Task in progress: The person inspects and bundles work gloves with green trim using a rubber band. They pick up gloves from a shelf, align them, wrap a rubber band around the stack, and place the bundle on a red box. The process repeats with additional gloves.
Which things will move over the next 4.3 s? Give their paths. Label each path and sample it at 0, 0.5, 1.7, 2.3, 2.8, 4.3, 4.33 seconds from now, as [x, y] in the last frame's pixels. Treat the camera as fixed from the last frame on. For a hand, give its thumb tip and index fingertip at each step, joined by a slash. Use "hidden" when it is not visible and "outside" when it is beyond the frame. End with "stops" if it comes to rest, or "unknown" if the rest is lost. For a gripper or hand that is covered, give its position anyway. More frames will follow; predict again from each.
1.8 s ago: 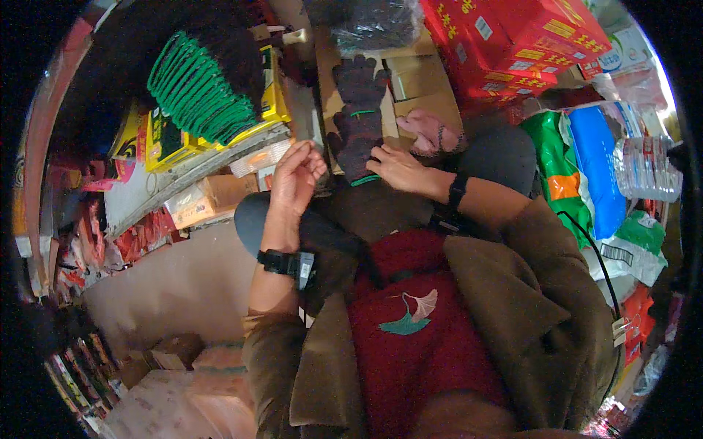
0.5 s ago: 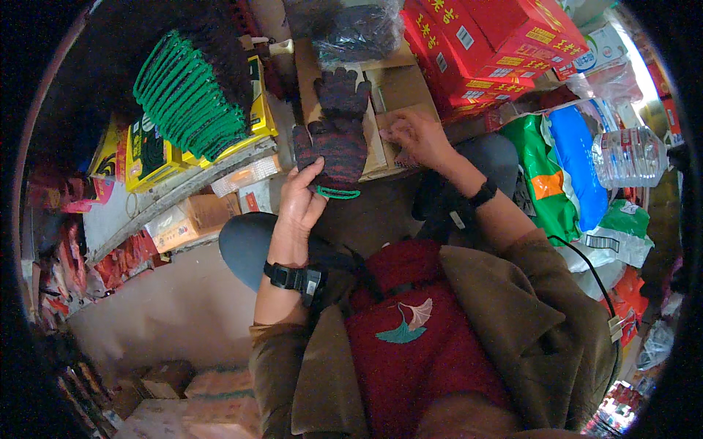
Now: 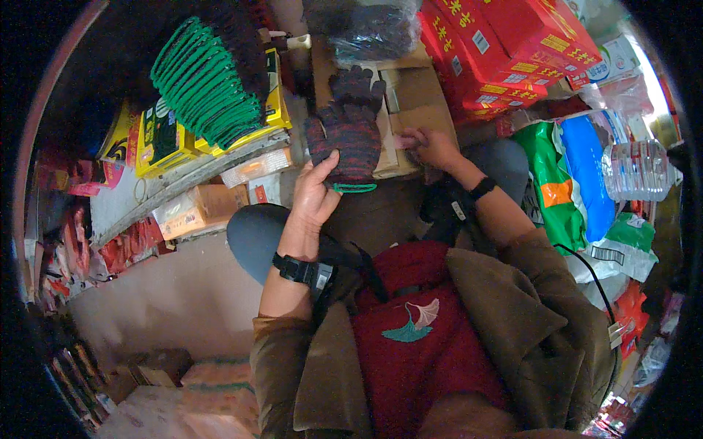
dark knit work gloves with green cuff: [349, 145] [343, 115] [354, 162] [346, 143] [360, 179] stops
pink cloth: [411, 143] [323, 154] [349, 114] [348, 189] [319, 142] [338, 131] [335, 136]
left hand: [334, 151]/[338, 136] [328, 145]/[343, 133] [333, 147]/[350, 140] [319, 144]/[340, 132] [351, 160]/[354, 140] [350, 177]/[354, 141] [352, 178]/[356, 144]
right hand: [413, 148]/[410, 135] [360, 163]/[342, 144] [385, 139]/[375, 110] [377, 200]/[361, 186] [389, 157]/[374, 131] [383, 148]/[375, 122] [380, 153]/[371, 126]

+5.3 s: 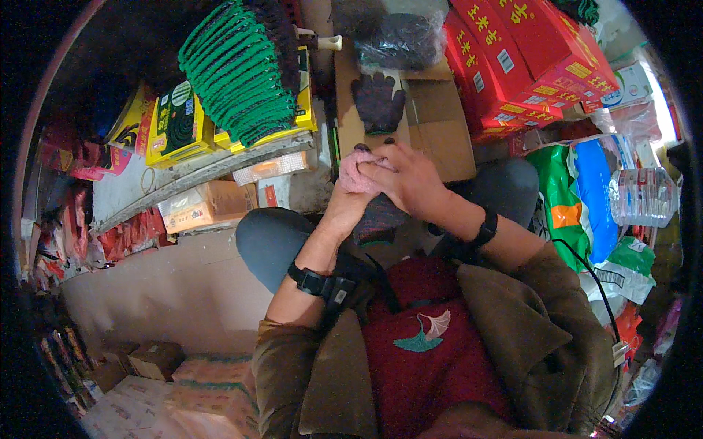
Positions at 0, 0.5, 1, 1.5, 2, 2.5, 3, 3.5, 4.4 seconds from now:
dark knit work gloves with green cuff: [380, 214] [376, 196] [382, 210] [373, 185] [381, 221] [377, 201] [382, 208] [374, 187] [380, 158]
pink cloth: [359, 172] [417, 118] [363, 160] [392, 138] [361, 182] [377, 143] [374, 168] [412, 148] [399, 170]
left hand: [384, 188]/[373, 155] [376, 175]/[372, 149] [379, 182]/[371, 153] [364, 172]/[364, 156] [377, 182]/[378, 163] [374, 192]/[380, 167] [368, 176]/[371, 152] [366, 180]/[366, 156] [376, 163]/[366, 136]
right hand: [378, 184]/[360, 167] [421, 132]/[418, 110] [393, 166]/[372, 153] [409, 161]/[400, 129] [379, 192]/[364, 176] [396, 147]/[383, 132] [403, 172]/[391, 150] [416, 160]/[406, 141] [388, 178]/[389, 139]

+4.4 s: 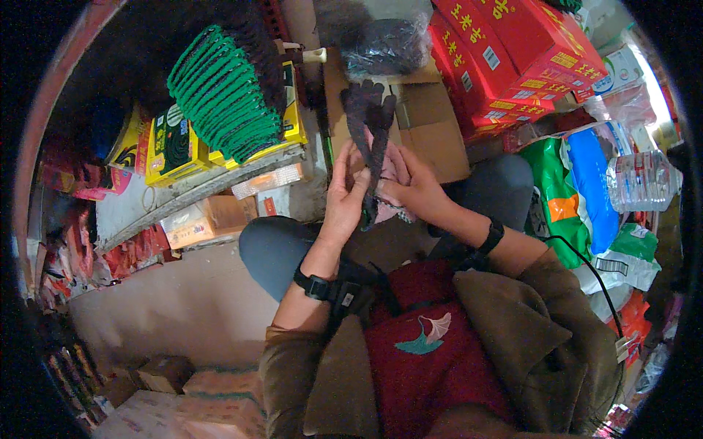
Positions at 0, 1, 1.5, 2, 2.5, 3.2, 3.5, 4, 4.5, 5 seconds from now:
dark knit work gloves with green cuff: [371, 165] [363, 137] [354, 158] [357, 167] [376, 212] [374, 220] [380, 217] [380, 193] [375, 208] [371, 186]
pink cloth: [390, 176] [350, 164] [353, 218] [378, 222] [363, 171] [355, 190] [356, 183] [401, 140] [365, 169] [405, 127]
left hand: [367, 170]/[356, 144] [341, 168]/[356, 158] [321, 161]/[372, 176] [326, 159]/[351, 149] [366, 181]/[368, 162] [374, 195]/[373, 176] [377, 195]/[377, 169] [373, 190]/[376, 172] [371, 192]/[372, 168] [358, 185]/[354, 162]
right hand: [380, 184]/[379, 145] [369, 194]/[354, 169] [378, 233]/[360, 226] [401, 229]/[383, 228] [395, 187]/[377, 168] [378, 201]/[364, 190] [375, 189]/[365, 179] [419, 149]/[408, 129] [388, 178]/[372, 160] [413, 140]/[408, 108]

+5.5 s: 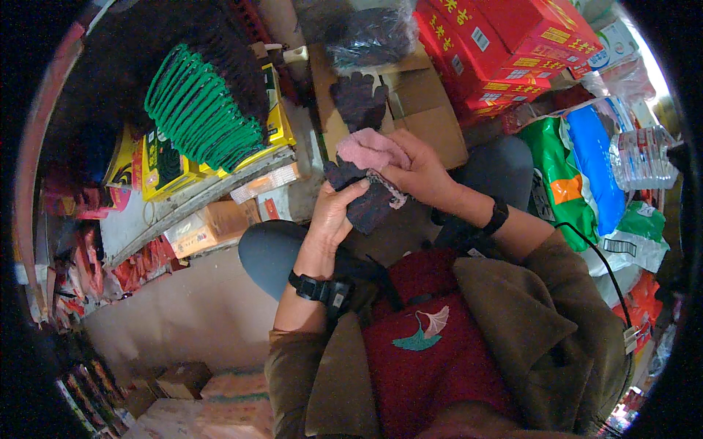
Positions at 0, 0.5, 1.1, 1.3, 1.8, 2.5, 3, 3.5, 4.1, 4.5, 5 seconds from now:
dark knit work gloves with green cuff: [369, 198] [375, 202] [362, 198] [365, 207] [373, 197] [377, 195] [373, 181] [368, 189] [368, 185] [366, 180] [362, 163]
pink cloth: [370, 151] [364, 150] [392, 135] [369, 169] [398, 126] [371, 152] [379, 133] [382, 145] [397, 148] [412, 154] [412, 154]
left hand: [365, 185]/[363, 164] [368, 193]/[370, 172] [336, 175]/[350, 159] [338, 180]/[353, 165] [357, 175]/[367, 162] [369, 180]/[375, 165] [359, 175]/[361, 164] [351, 174]/[358, 159] [342, 168]/[348, 155] [328, 156]/[334, 139] [300, 127]/[307, 109]
right hand: [379, 172]/[374, 143] [376, 160]/[365, 136] [400, 153]/[395, 126] [385, 181]/[373, 157] [408, 144]/[402, 118] [390, 159]/[377, 141] [400, 152]/[385, 125] [401, 155]/[385, 135] [403, 157]/[398, 145] [405, 197]/[386, 184] [405, 160]/[376, 154]

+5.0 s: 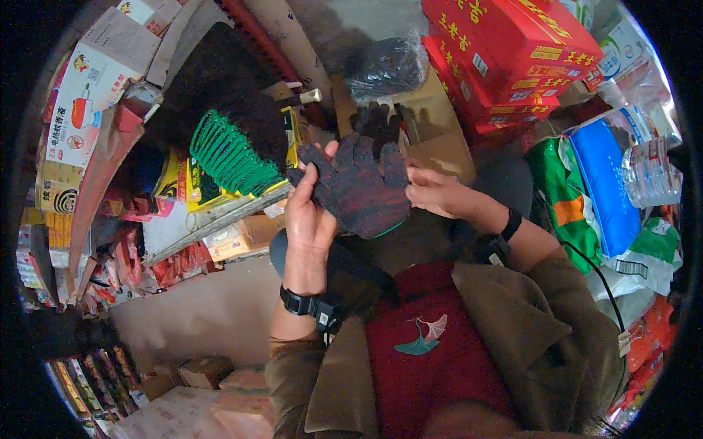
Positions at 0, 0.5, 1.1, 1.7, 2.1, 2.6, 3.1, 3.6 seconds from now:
dark knit work gloves with green cuff: [362, 191] [367, 191] [313, 140] [279, 84] [305, 56] [242, 98] [233, 117] [228, 115]
left hand: [310, 164]/[318, 146] [309, 160]/[328, 136] [302, 180]/[298, 134] [221, 155]/[227, 122] [217, 131]/[202, 107] [244, 145]/[233, 122] [248, 152]/[237, 128] [248, 155]/[199, 133]
right hand: [398, 189]/[378, 183] [391, 194]/[377, 176] [320, 116]/[302, 98] [263, 56]/[254, 58] [288, 29]/[278, 38] [223, 53]/[218, 61] [216, 90]/[211, 89] [227, 99]/[230, 87]

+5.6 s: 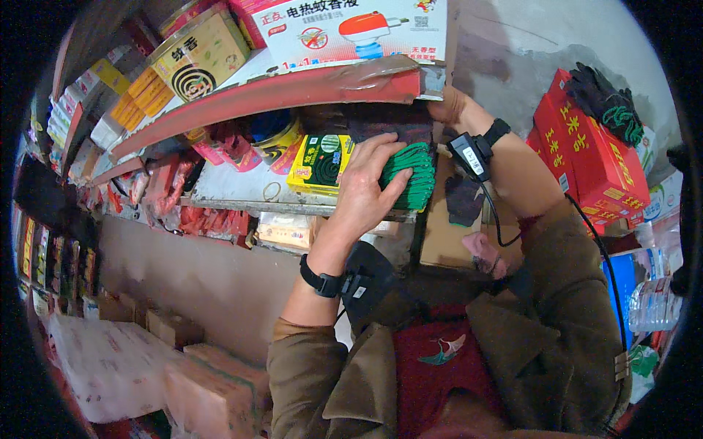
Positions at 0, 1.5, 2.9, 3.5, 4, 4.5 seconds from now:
left hand: [407, 172]/[402, 146] [391, 153]/[388, 134] [390, 189]/[411, 122] [375, 190]/[390, 129] stops
right hand: [411, 79]/[383, 86] [407, 157]/[399, 136] [393, 148]/[395, 123] [428, 186]/[430, 167] [470, 212]/[471, 207] [463, 228]/[462, 212]

